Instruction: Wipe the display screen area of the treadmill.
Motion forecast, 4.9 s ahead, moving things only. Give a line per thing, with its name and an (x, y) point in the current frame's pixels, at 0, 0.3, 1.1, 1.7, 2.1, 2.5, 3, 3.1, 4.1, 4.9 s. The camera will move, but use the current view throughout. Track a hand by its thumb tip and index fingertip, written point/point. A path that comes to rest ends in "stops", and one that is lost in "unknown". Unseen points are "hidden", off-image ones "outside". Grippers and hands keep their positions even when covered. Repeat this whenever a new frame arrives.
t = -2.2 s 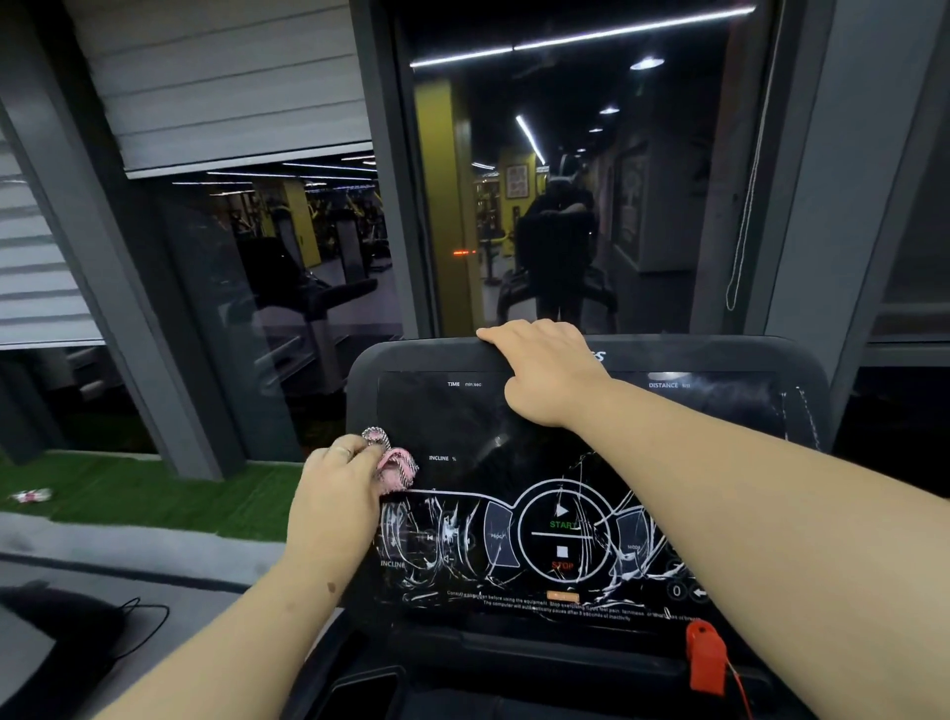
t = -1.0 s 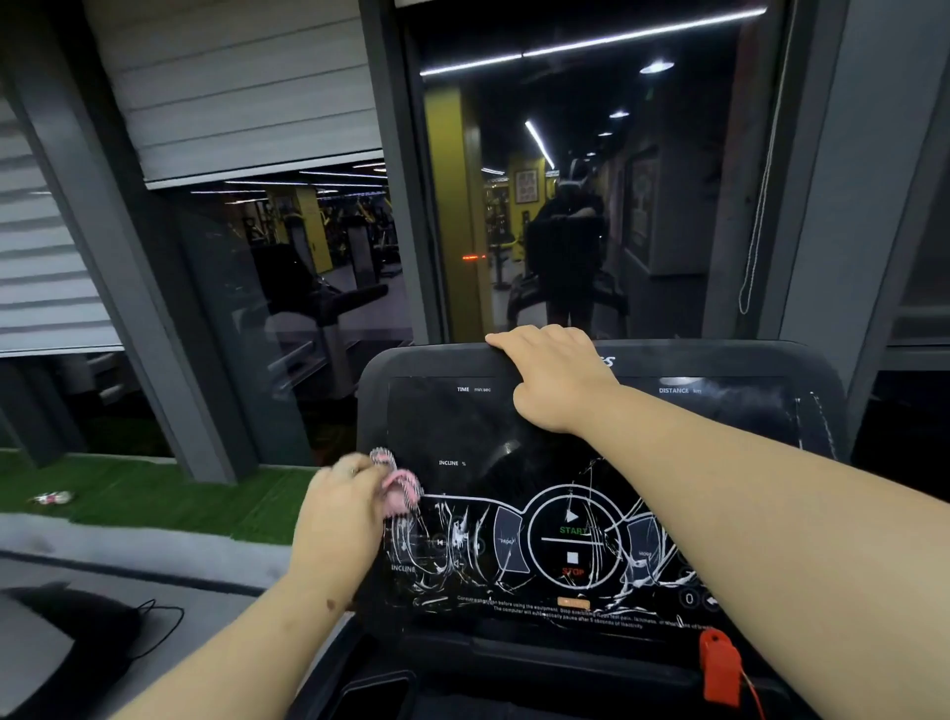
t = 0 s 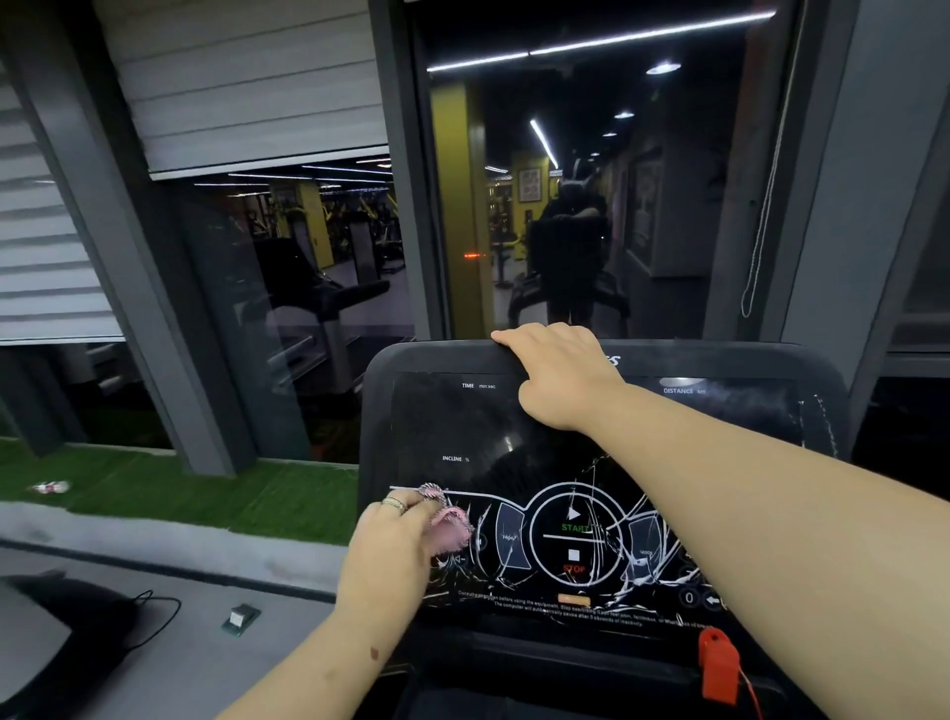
pink cleaning cloth with striped edging: (447, 526) (472, 519) (462, 521) (469, 546) (469, 521) (452, 499) (431, 473) (425, 477) (423, 465) (432, 464)
left hand: (422, 541)/(433, 512) (443, 540)/(459, 513) (448, 527)/(453, 513) (462, 554)/(461, 538) (456, 528)/(459, 510) (434, 514)/(446, 497) (411, 478)/(426, 475) (418, 480)/(422, 473) (403, 436)/(422, 445) (413, 487)/(409, 441)

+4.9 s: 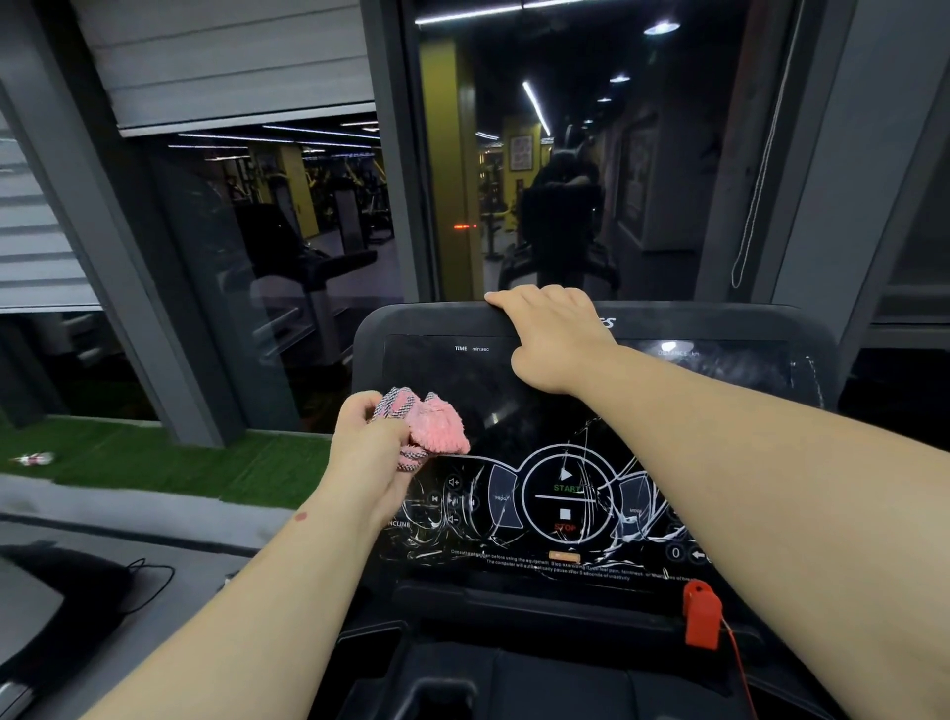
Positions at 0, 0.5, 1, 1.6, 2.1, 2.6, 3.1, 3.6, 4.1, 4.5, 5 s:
pink cleaning cloth with striped edging: (425, 426) (437, 423) (428, 420) (415, 444) (471, 472) (477, 473) (473, 465) (464, 449) (477, 465) (464, 497) (442, 475)
left hand: (406, 449)/(402, 404) (422, 449)/(426, 411) (426, 375)/(435, 398) (409, 428)/(412, 425) (458, 481)/(468, 483) (453, 514)/(481, 497) (466, 499)/(479, 507) (453, 503)/(476, 476) (457, 523)/(491, 497) (440, 547)/(475, 525) (426, 512)/(457, 489)

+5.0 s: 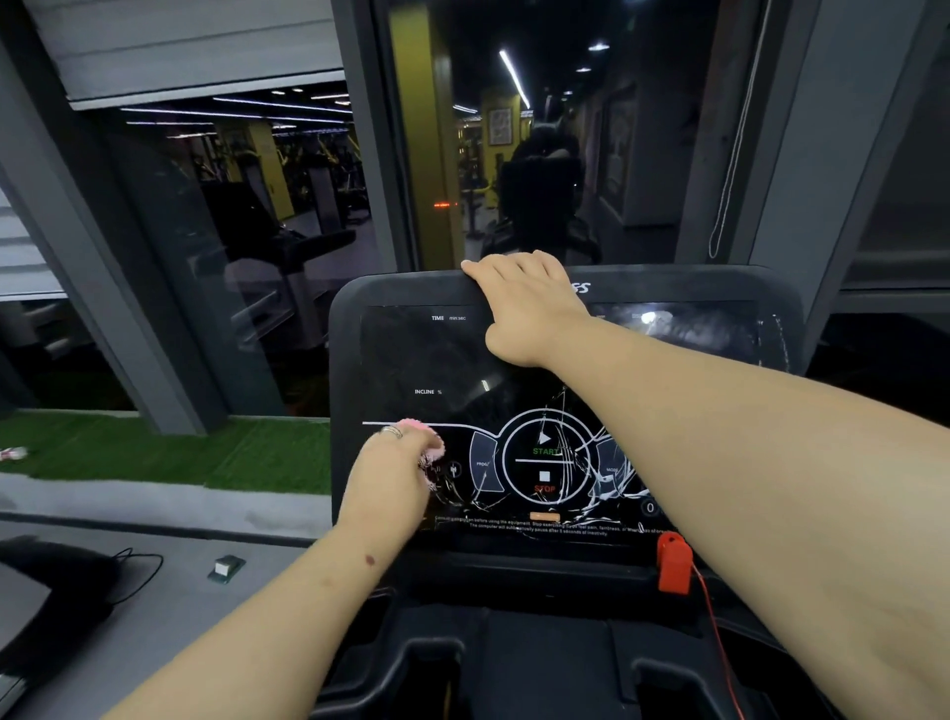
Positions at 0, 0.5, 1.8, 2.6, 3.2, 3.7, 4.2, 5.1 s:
pink cleaning cloth with striped edging: (423, 444) (451, 478) (385, 449) (382, 474) (375, 471) (380, 480) (383, 484) (372, 465)
left hand: (408, 481)/(439, 457) (430, 526)/(462, 502) (371, 504)/(402, 468) (360, 518)/(391, 488) (395, 472)/(382, 436) (361, 458)/(361, 432) (359, 469)/(359, 433) (365, 455)/(375, 429)

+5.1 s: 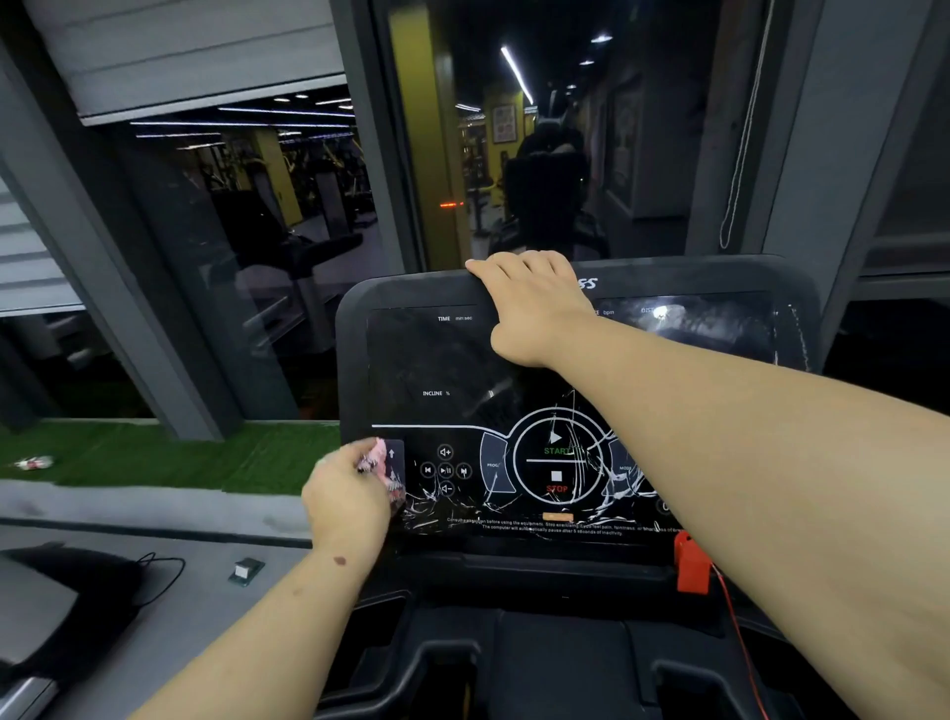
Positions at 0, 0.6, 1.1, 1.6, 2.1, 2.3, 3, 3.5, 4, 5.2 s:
pink cleaning cloth with striped edging: (382, 468) (382, 473) (397, 492) (412, 497) (422, 497) (421, 485) (437, 476) (488, 490) (464, 491) (486, 471)
left hand: (374, 458)/(384, 432) (375, 495)/(394, 461) (381, 498)/(401, 465) (398, 510)/(417, 470) (406, 491)/(421, 462) (409, 498)/(434, 469) (424, 498)/(451, 472) (471, 527)/(505, 505) (450, 494)/(476, 481) (487, 501)/(503, 496)

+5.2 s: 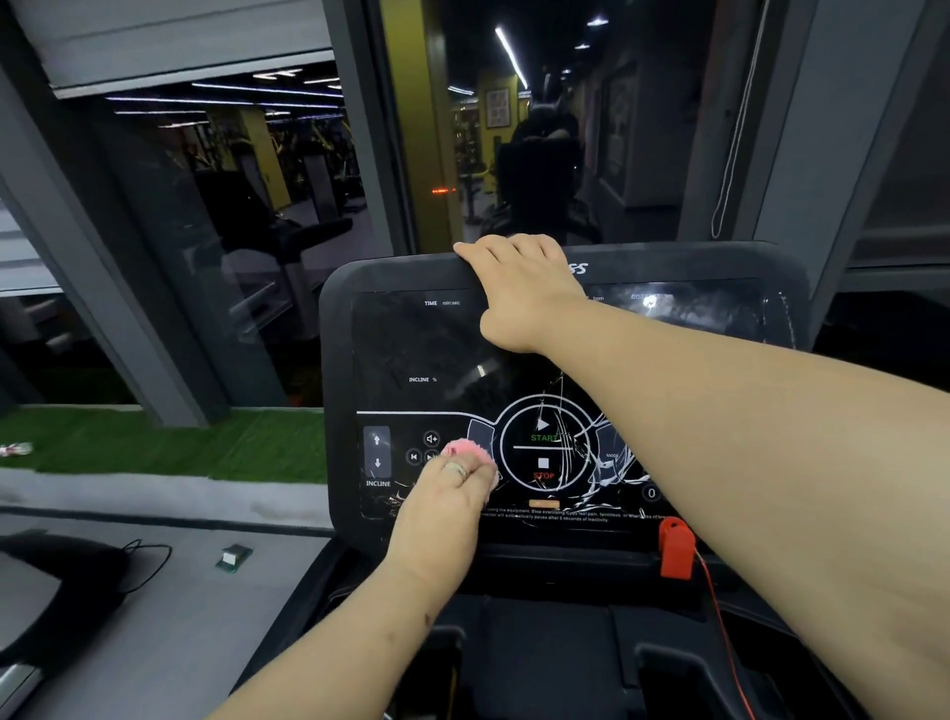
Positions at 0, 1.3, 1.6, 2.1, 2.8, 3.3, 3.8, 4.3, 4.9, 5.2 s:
pink cleaning cloth with striped edging: (472, 459) (501, 388) (492, 392) (551, 390) (555, 398) (568, 396) (530, 422) (585, 388) (556, 459) (560, 466)
left hand: (473, 489)/(489, 484) (491, 424)/(509, 363) (473, 415)/(491, 345) (475, 383)/(492, 313) (526, 375)/(536, 246) stops
right hand: (496, 308)/(467, 244) (544, 398)/(505, 370) (499, 415)/(492, 380) (596, 420)/(571, 384) (585, 413)/(575, 401) (597, 414)/(584, 386) (561, 452)/(550, 409) (612, 391)/(602, 372) (581, 456)/(563, 441) (581, 470)/(569, 457)

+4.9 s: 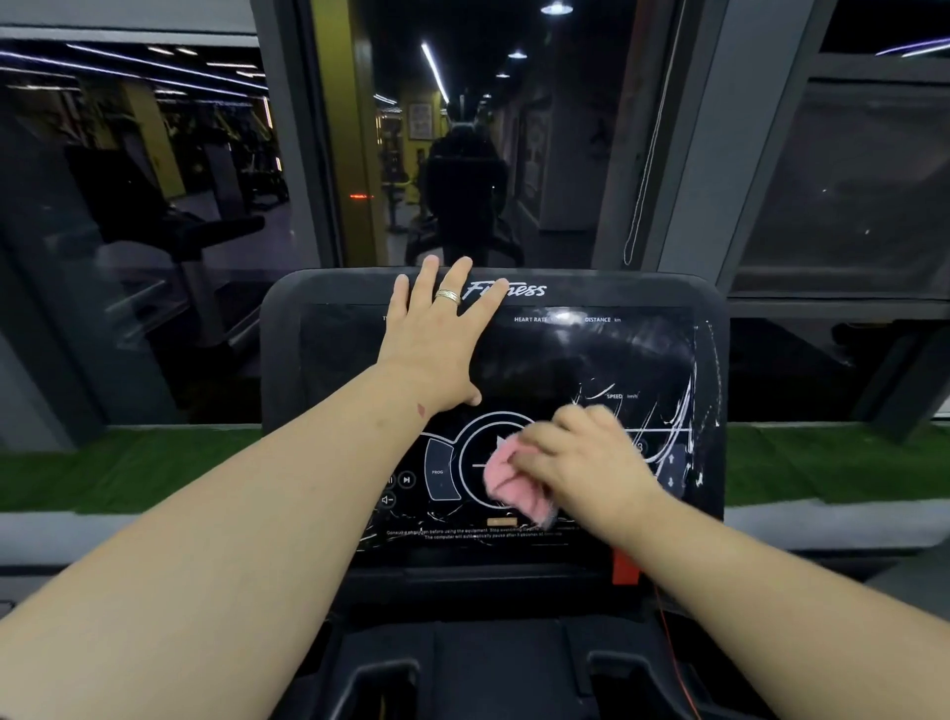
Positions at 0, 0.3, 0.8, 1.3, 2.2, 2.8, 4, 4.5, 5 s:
pink cleaning cloth with striped edging: (517, 477) (520, 483) (577, 407) (556, 455) (566, 437) (597, 405) (595, 411) (605, 457) (616, 403)
left hand: (485, 395)/(499, 269) (486, 394)/(499, 269) (487, 395)/(500, 269) (529, 389)/(541, 268) (534, 395)/(553, 273) (553, 398)/(554, 278) (554, 397)/(554, 277) (552, 397)/(554, 277) (585, 396)/(583, 272)
right hand: (540, 473)/(523, 458) (540, 486)/(529, 474) (599, 408)/(585, 402) (594, 477)/(570, 446) (599, 464)/(586, 423) (632, 423)/(615, 395) (638, 421)/(615, 398) (640, 478)/(618, 442) (650, 427)/(636, 395)

